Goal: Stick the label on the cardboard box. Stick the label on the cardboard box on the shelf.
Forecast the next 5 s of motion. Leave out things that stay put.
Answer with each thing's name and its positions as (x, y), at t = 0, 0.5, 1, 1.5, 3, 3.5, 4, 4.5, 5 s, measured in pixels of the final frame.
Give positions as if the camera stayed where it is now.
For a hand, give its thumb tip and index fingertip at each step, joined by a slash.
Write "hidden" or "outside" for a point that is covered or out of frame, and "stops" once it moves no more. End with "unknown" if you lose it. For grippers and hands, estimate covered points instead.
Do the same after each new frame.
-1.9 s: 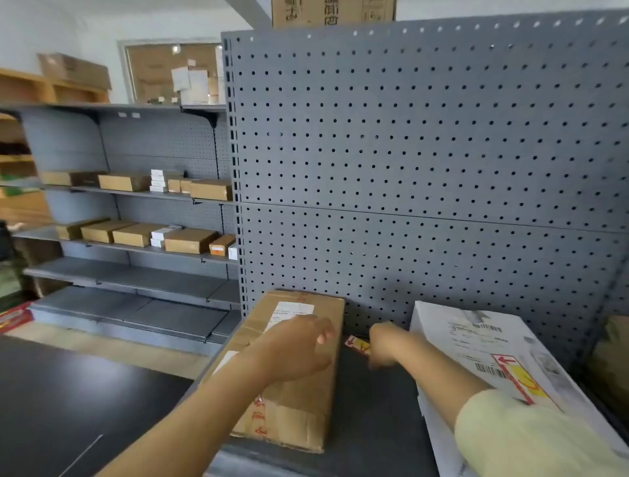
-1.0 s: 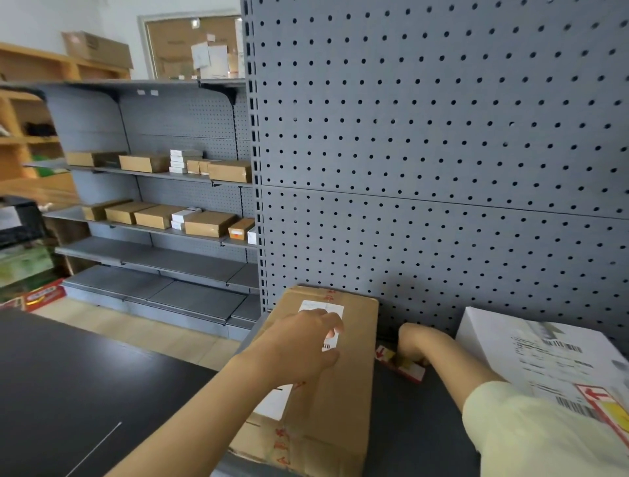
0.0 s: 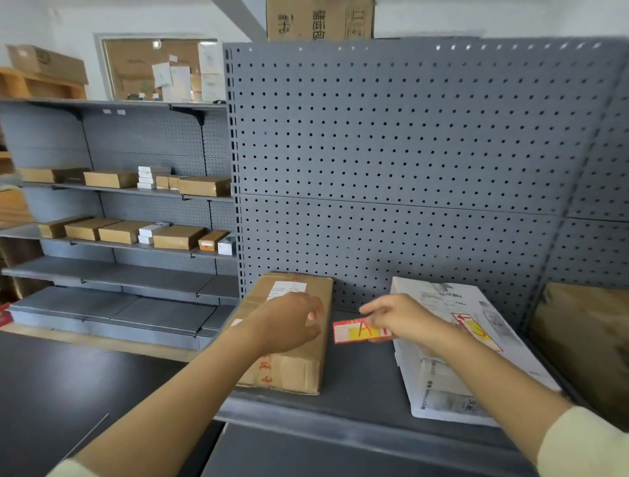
red and yellow label marked A: (362, 330) (283, 417) (271, 403) (263, 395) (255, 411) (262, 405) (268, 400) stops
left hand: (320, 323)/(323, 312) (248, 406)/(265, 396) (223, 416)/(250, 390) (228, 411)/(252, 387) (227, 420)/(246, 401) (337, 392)/(346, 374) (535, 451)/(533, 411) outside outside
right hand: (366, 322)/(357, 311) (307, 396)/(299, 399) (293, 388)/(287, 389) (283, 380)/(277, 381) (259, 389)/(255, 382) (350, 397)/(355, 373) outside/(628, 460) outside outside

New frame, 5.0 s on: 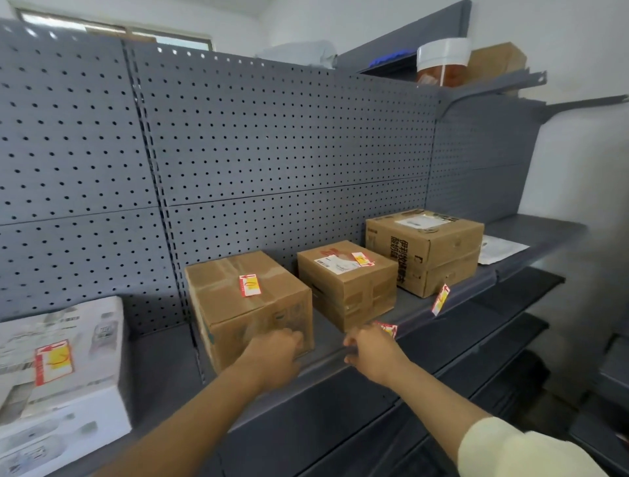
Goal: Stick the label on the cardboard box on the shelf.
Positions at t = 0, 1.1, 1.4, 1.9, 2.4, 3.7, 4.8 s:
red and yellow label marked B: (387, 329) (375, 328) (352, 322) (231, 391) (46, 472) outside outside
left hand: (300, 355)/(300, 345) (332, 340)/(330, 327) (305, 342)/(302, 336) (122, 435)/(131, 409) outside outside outside
right hand: (346, 351)/(344, 339) (379, 318)/(373, 319) (351, 313)/(347, 316) (226, 381)/(227, 386) (28, 457)/(27, 461) (8, 472)/outside outside

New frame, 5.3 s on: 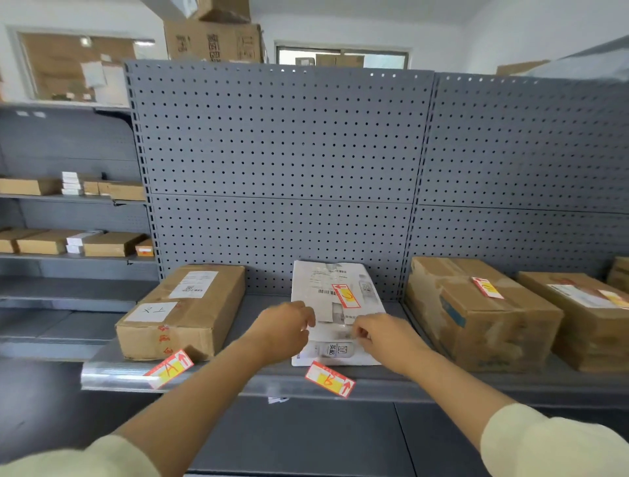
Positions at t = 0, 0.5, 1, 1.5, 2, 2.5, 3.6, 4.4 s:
red and yellow label marked C: (346, 296) (346, 296) (346, 296) (343, 296) (360, 299) (393, 293) (534, 385) (514, 383)
left hand: (304, 326)/(314, 319) (300, 305)/(306, 291) (317, 288)/(319, 279) (311, 283)/(311, 280) (324, 283)/(324, 280) (367, 289)/(366, 285) (489, 395)/(486, 387) (480, 399)/(485, 391)
right hand: (362, 332)/(354, 334) (352, 318)/(345, 308) (358, 292)/(347, 287) (344, 302)/(323, 282) (361, 299)/(359, 289) (394, 294)/(388, 285) (541, 374)/(530, 376) (525, 370)/(516, 375)

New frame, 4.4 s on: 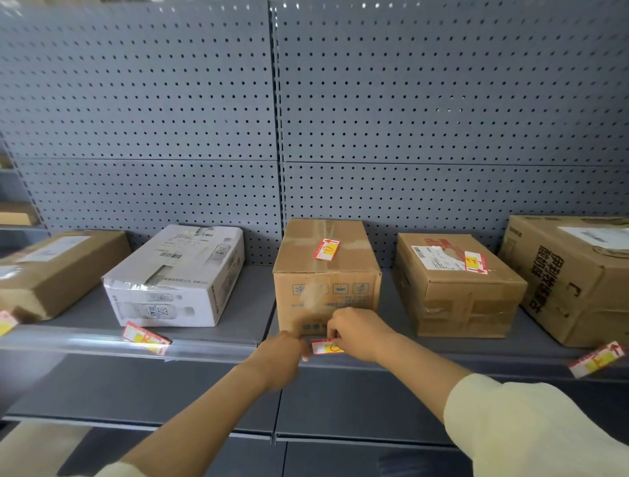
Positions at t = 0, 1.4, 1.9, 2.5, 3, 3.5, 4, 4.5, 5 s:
red and yellow label marked D: (327, 250) (327, 250) (327, 250) (325, 253) (332, 247) (367, 251) (473, 302) (499, 333) (479, 349)
left hand: (285, 361)/(305, 353) (263, 278)/(274, 284) (269, 244)/(276, 251) (257, 251)/(271, 253) (262, 245)/(274, 249) (335, 250)/(339, 252) (424, 292)/(426, 293) (455, 325)/(463, 325) (450, 350)/(461, 345)
right hand: (336, 333)/(332, 338) (343, 250)/(342, 255) (340, 249)/(341, 254) (336, 243)/(317, 243) (335, 243)/(330, 238) (371, 244)/(366, 244) (484, 297)/(473, 296) (516, 327)/(505, 326) (496, 340)/(492, 343)

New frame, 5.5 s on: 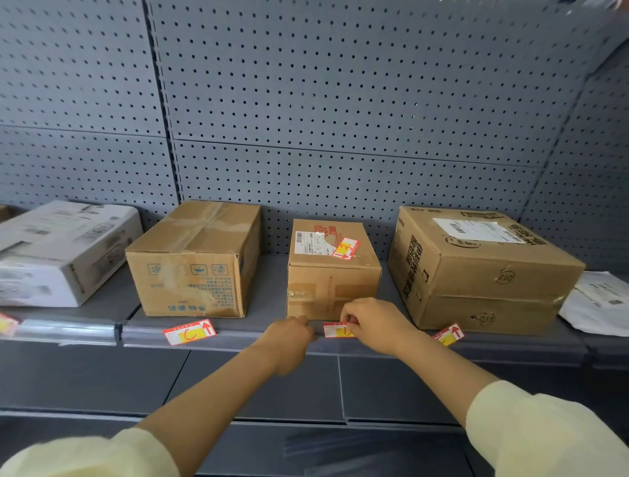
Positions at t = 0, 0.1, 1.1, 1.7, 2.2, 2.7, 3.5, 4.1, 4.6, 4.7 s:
red and yellow label marked D: (340, 329) (340, 330) (330, 341) stops
red and yellow label marked F: (447, 335) (447, 335) (447, 335) (447, 335) (447, 335) (447, 335) (447, 335) (438, 344) stops
left hand: (297, 342)/(311, 335) (298, 343)/(314, 334) (309, 332)/(322, 330) (339, 284)/(349, 282) (359, 271)/(366, 271) (394, 284)/(400, 283) (390, 280)/(397, 280) (393, 285)/(397, 285) (384, 289)/(389, 287) (385, 289)/(390, 287)
right hand: (348, 321)/(342, 323) (348, 321)/(342, 323) (335, 319)/(333, 319) (377, 306)/(373, 298) (417, 301)/(412, 294) (449, 302)/(442, 298) (459, 317)/(449, 323) (460, 330)/(443, 330) (456, 330)/(438, 332) (455, 330)/(437, 331)

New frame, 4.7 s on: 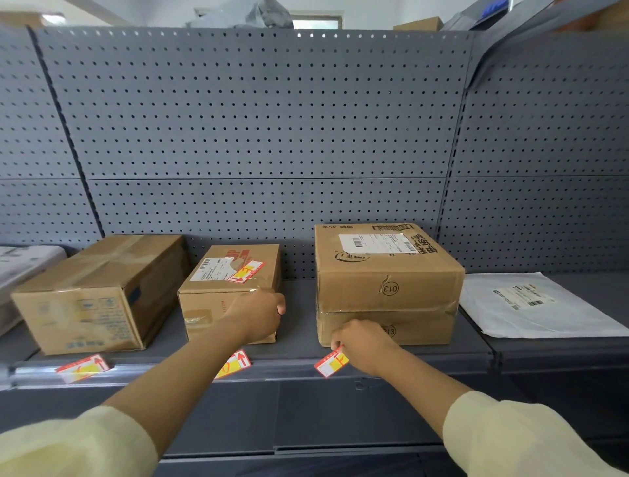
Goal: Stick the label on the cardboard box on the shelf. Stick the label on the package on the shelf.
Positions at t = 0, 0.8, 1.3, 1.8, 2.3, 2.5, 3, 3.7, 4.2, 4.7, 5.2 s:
red and yellow label marked F: (332, 362) (389, 345) (495, 351) (597, 352) (587, 347) (581, 346) (529, 315) (541, 315) (533, 323) hidden hidden
left hand: (274, 310)/(284, 308) (344, 333)/(352, 332) (421, 346)/(424, 347) (525, 367)/(529, 365) (521, 371)/(526, 354) (517, 370)/(522, 351) (498, 356)/(500, 343) (515, 363)/(520, 351) (437, 325)/(439, 310) (242, 296)/(253, 294) (160, 305)/(175, 302)
right hand: (350, 346)/(336, 348) (400, 331)/(392, 332) (513, 340)/(501, 339) (614, 341)/(596, 339) (596, 336)/(581, 335) (590, 335)/(574, 334) (537, 310)/(524, 310) (548, 314)/(538, 309) (497, 252)/(491, 244) (272, 242)/(268, 240) (235, 265)/(274, 263)

